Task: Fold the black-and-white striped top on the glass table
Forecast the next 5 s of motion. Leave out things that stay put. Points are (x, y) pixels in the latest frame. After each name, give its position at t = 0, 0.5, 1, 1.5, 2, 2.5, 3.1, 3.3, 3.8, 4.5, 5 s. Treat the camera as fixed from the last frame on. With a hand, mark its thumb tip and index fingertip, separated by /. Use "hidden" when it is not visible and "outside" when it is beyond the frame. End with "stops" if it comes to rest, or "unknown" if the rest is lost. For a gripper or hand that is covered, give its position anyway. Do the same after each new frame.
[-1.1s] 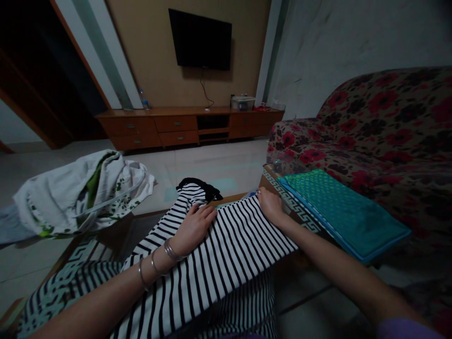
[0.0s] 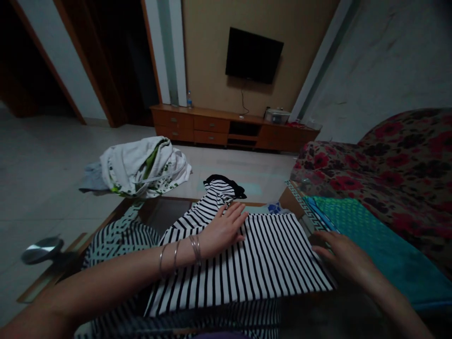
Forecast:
black-and-white striped top: (237, 256) (220, 250) (223, 252) (222, 252) (220, 253) (231, 258) (233, 254) (234, 254) (233, 250) (234, 256) (236, 253)
left hand: (244, 236)/(248, 215) (215, 239)/(214, 219) (215, 234)/(208, 213) (215, 244)/(220, 223) (186, 242)/(195, 235) (173, 242)/(179, 231) (169, 269)/(186, 273) (196, 267)/(204, 255) (219, 287)/(229, 246) (194, 231)/(198, 215) (221, 232)/(233, 227)
right hand: (315, 246)/(313, 237) (208, 181)/(215, 184) (215, 182)/(218, 181) (200, 176)/(204, 173) (197, 263)/(201, 266) (241, 267)/(234, 243) (251, 275)/(249, 273) (245, 232)/(240, 227) (226, 217)/(220, 215) (234, 224)/(226, 217) (308, 244)/(313, 240)

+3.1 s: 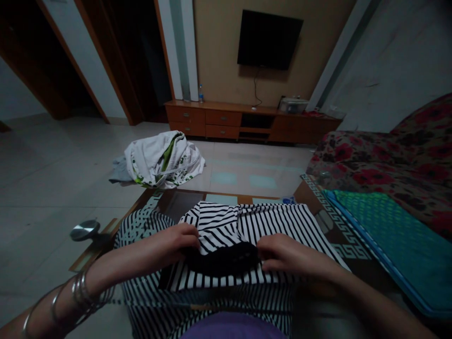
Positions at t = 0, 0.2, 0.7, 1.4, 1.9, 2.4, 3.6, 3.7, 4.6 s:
black-and-white striped top: (247, 241) (248, 241) (247, 239) (247, 244) (249, 242) (251, 244) (257, 239) (259, 238) (255, 247)
left hand: (188, 250)/(203, 255) (212, 249)/(220, 240) (234, 270)/(243, 234) (209, 219)/(212, 205) (235, 221)/(246, 217) (276, 210)/(281, 211) unknown
right hand: (265, 262)/(263, 260) (258, 222)/(253, 217) (240, 207)/(233, 205) (247, 214)/(239, 207) (325, 237)/(331, 234) (331, 254)/(340, 259) (341, 257)/(340, 241) (344, 257)/(345, 239) (317, 247)/(314, 205)

